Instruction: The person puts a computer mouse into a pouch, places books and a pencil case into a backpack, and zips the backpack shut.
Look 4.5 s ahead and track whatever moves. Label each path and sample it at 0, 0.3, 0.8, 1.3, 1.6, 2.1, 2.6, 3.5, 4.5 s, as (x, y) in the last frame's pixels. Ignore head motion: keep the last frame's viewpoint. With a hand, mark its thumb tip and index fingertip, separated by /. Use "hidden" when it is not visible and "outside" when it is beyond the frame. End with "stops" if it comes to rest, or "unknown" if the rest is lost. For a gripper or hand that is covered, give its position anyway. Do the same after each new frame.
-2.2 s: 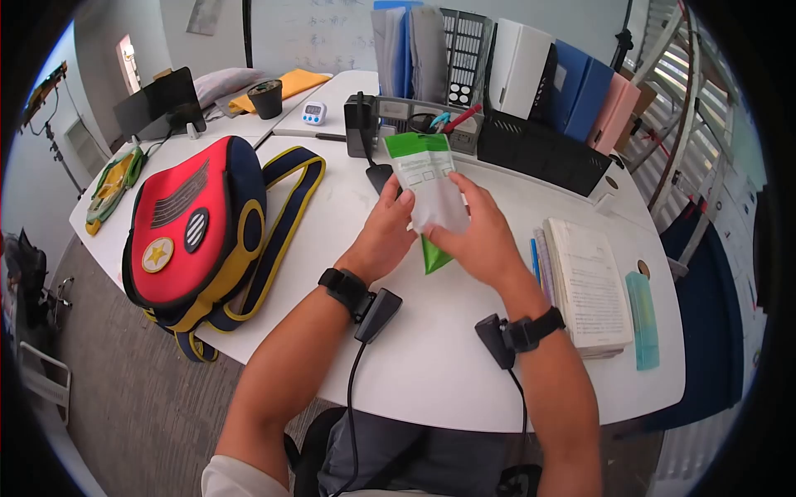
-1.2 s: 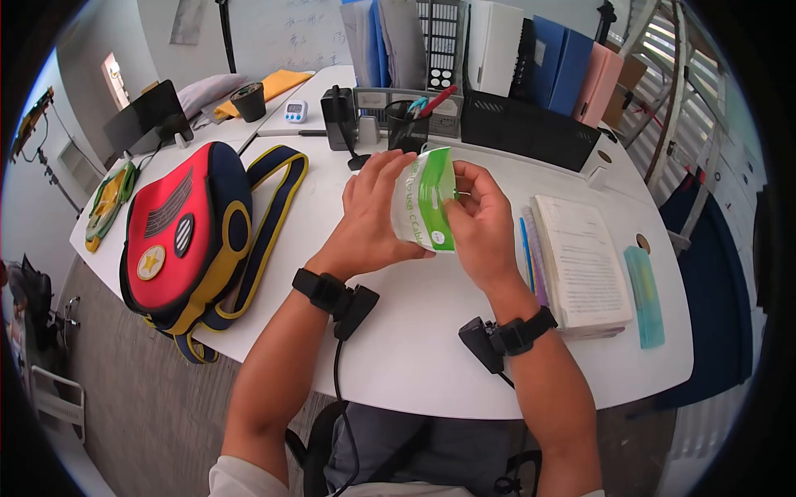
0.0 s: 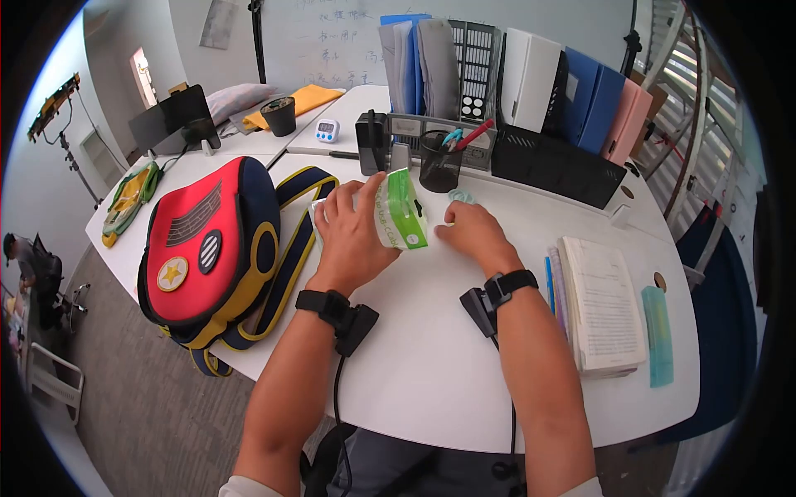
clear pouch with green top: (393, 211) (399, 207) (394, 203) (406, 209) (403, 211) (402, 269) (396, 269) (410, 276) (410, 276)
coiled teal cable: (461, 198) (463, 164) (488, 184) hidden hidden hidden hidden (398, 281) (398, 281)
black computer mouse: (394, 197) (394, 197) (394, 197) (394, 197) (394, 197) (394, 197) (395, 199) (415, 183) (410, 188)
black charging cable: (380, 165) (380, 165) (380, 165) (380, 165) (380, 165) (380, 165) (380, 165) (374, 140) (380, 140)
left hand: (395, 246)/(381, 175) (393, 238)/(377, 167) (404, 234)/(357, 157) (411, 236)/(371, 159) (405, 240)/(376, 163) (414, 317)/(412, 234) (421, 318)/(410, 233) (380, 162)/(385, 171) (385, 150)/(393, 154)
right hand: (445, 234)/(451, 219) (465, 190)/(461, 173) (490, 164)/(470, 133) (438, 204)/(409, 173) (435, 205)/(419, 178) (431, 217)/(440, 201) (391, 220)/(423, 212) (430, 181)/(424, 179) (414, 204)/(420, 190)

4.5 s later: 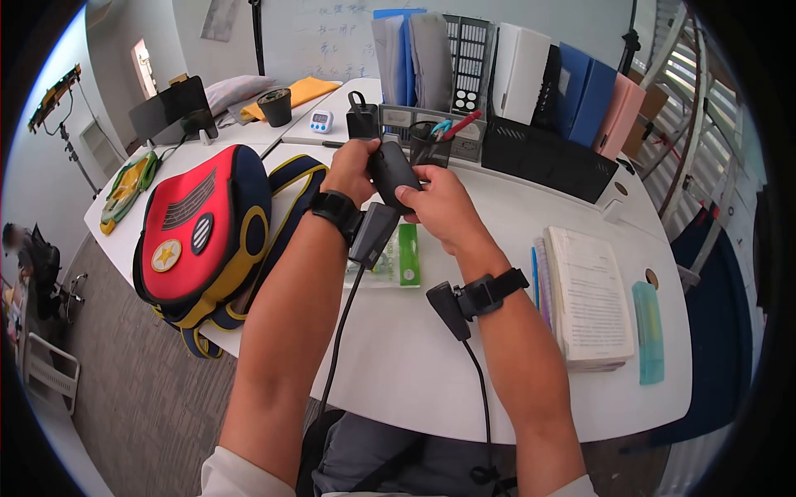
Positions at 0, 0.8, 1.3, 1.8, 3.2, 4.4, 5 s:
clear pouch with green top: (393, 258) (393, 258) (393, 258) (413, 246) (426, 199) (413, 184) (415, 185)
black computer mouse: (394, 175) (405, 175) (412, 158) (432, 148) (438, 166) hidden hidden
black charging cable: (368, 129) (370, 132) (354, 155) stops
left hand: (373, 139)/(381, 143) (370, 141)/(375, 148) (409, 231)/(390, 198) (404, 288)/(408, 210) (454, 231)/(398, 148) (442, 218)/(381, 148) (440, 216)/(374, 147)
right hand: (397, 191)/(405, 178) (417, 185)/(422, 169) (444, 171)/(443, 159) (471, 147)/(471, 118) (444, 172)/(455, 143) (409, 206)/(412, 177) (406, 215)/(419, 176)

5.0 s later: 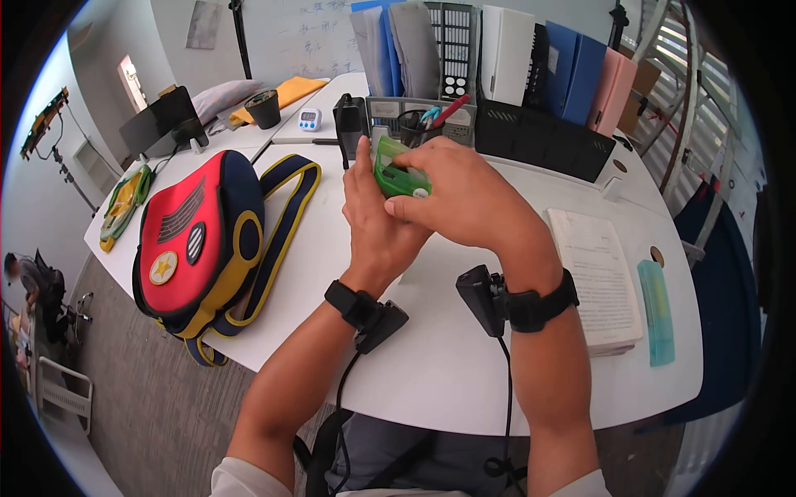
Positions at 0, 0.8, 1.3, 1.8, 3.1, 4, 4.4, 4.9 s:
clear pouch with green top: (399, 175) (413, 225) (416, 222) (406, 219) (390, 222) (409, 203) (413, 198) (416, 200)
coiled teal cable: hidden (439, 239) (439, 234) (428, 226) (410, 248) (427, 221) (432, 222) (432, 215)
black computer mouse: hidden (403, 237) (404, 233) (394, 229) (379, 229) (402, 211) stops
left hand: (432, 206)/(358, 140) (392, 177)/(404, 164) (397, 175)/(411, 175) (377, 163)/(392, 169) (361, 175)/(371, 182) (387, 186)/(379, 177) (384, 187)/(380, 176) (386, 201)/(360, 184)
right hand: (395, 207)/(407, 166) (438, 180)/(422, 156) (416, 185)/(421, 172) (420, 180)/(431, 172) (405, 184)/(412, 207) (415, 181)/(436, 194) (427, 183)/(449, 179) (460, 295)/(459, 265)

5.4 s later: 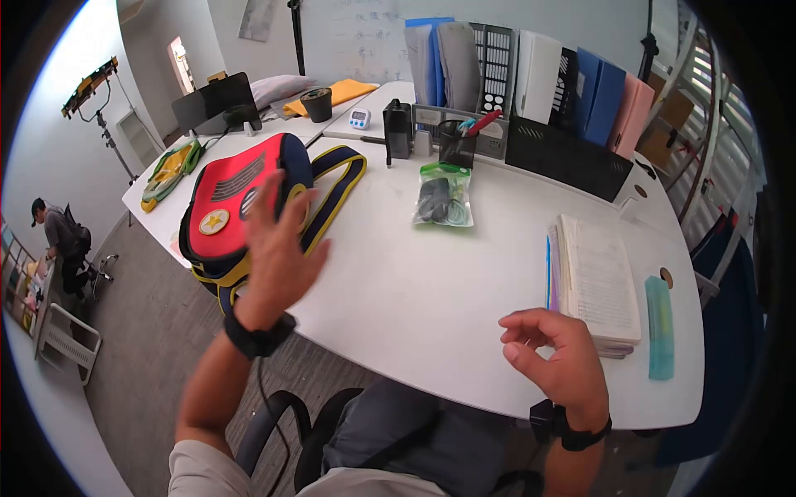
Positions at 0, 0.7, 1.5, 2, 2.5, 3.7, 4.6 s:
red, navy and yellow backpack: (243, 205) (265, 211) (360, 227) (351, 228) (343, 237) (343, 233) (349, 232)
worn white book with text page: (599, 277) (599, 277) (599, 277) (609, 283) (607, 267) (331, 244) (350, 239)
left hand: (317, 243)/(312, 192) (271, 233)/(272, 216) (374, 246)/(366, 215) (352, 306)/(361, 262) (276, 187)/(273, 176) (293, 192)/(292, 177) (290, 223)/(297, 199)
right hand: (506, 349)/(504, 326) (573, 365)/(574, 351) (616, 310)/(649, 282) (632, 310)/(640, 290) (642, 301)/(660, 267) (355, 227)/(353, 194) (616, 293)/(639, 268)

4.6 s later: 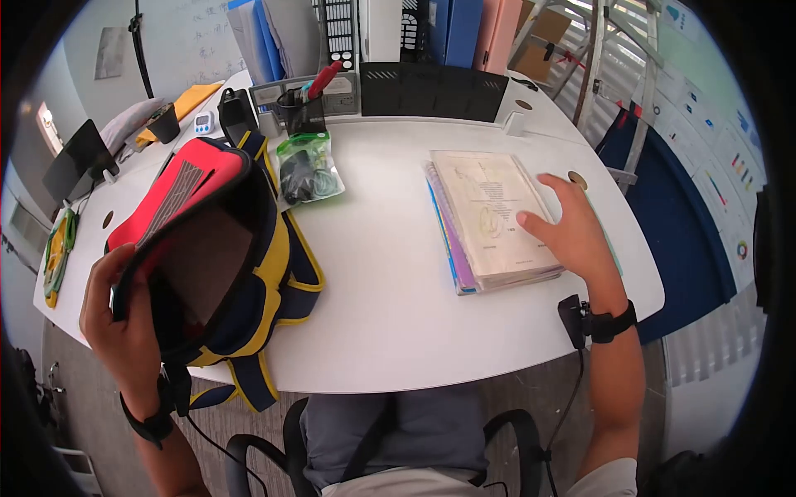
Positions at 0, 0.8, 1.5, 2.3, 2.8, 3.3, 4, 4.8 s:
red, navy and yellow backpack: (205, 255) (193, 262) (126, 247) (166, 259) (184, 252) (196, 250) (144, 274) (159, 258)
worn cream book with title page: (494, 214) (520, 189) (237, 291) (195, 266) (206, 265) (206, 265) (206, 265) hidden
worn book with highlighted text: hidden (478, 216) (478, 216) (478, 216) (478, 216) (507, 207) (274, 266) (198, 287)
left hand: (130, 279)/(125, 250) (130, 268)/(127, 255) (113, 256)/(115, 247) (111, 260)/(115, 248) (122, 262)/(127, 251) (128, 267)/(132, 253) (114, 249)/(115, 239) (107, 248)/(106, 229)
right hand: (526, 216)/(546, 181) (583, 198)/(583, 186) (261, 242)/(264, 222) (224, 226)/(208, 212) (526, 205)/(547, 171) (545, 213)/(555, 187) (375, 232)/(374, 161) (198, 230)/(191, 204)

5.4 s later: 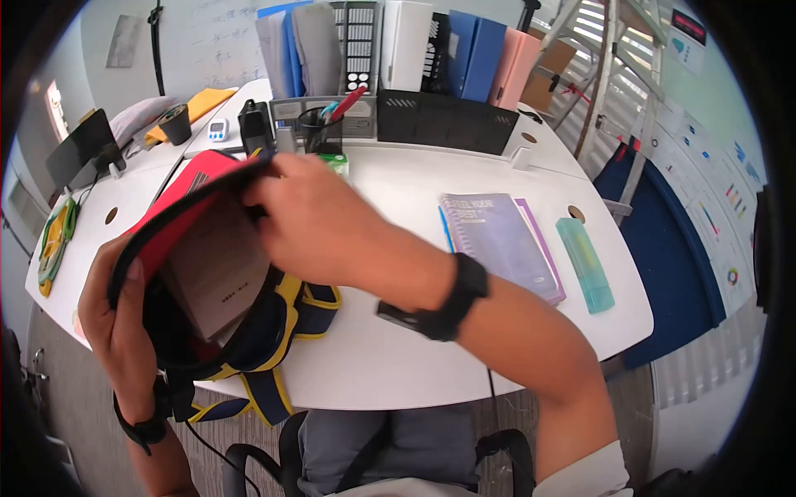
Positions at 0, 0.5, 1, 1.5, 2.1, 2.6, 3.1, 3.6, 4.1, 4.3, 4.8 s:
red, navy and yellow backpack: (209, 267) (221, 268) (212, 273) (172, 289) (169, 278) (202, 273) (216, 269) (214, 273) (180, 298) (174, 296) (159, 286)
lavender spiral notebook: (500, 245) (497, 252) (518, 243) (449, 232) (228, 292) (204, 280) (218, 276) (218, 276) (218, 276) (218, 276) hidden
purple book with cartoon faces: (537, 242) (537, 242) (537, 242) (537, 242) (537, 242) (537, 242) (499, 251) (517, 250) (528, 189) (373, 281) (202, 294)
left hand: (131, 263)/(134, 240) (139, 278)/(140, 253) (133, 276)/(133, 252) (129, 260)/(129, 248) (131, 264)/(133, 248) (133, 268)/(137, 252) (149, 265)/(149, 242) (148, 268)/(149, 246) (134, 252)/(134, 239) (127, 247)/(128, 229) (139, 276)/(139, 251)
right hand: (270, 220)/(259, 200) (525, 261)/(555, 228) (549, 249)/(556, 242) (530, 218)/(514, 202) (235, 246)/(238, 225) (240, 246)/(220, 219) (508, 251)/(533, 209) (541, 250)/(553, 227) (560, 211)/(552, 174) (450, 232)/(429, 185) (228, 229)/(214, 209)

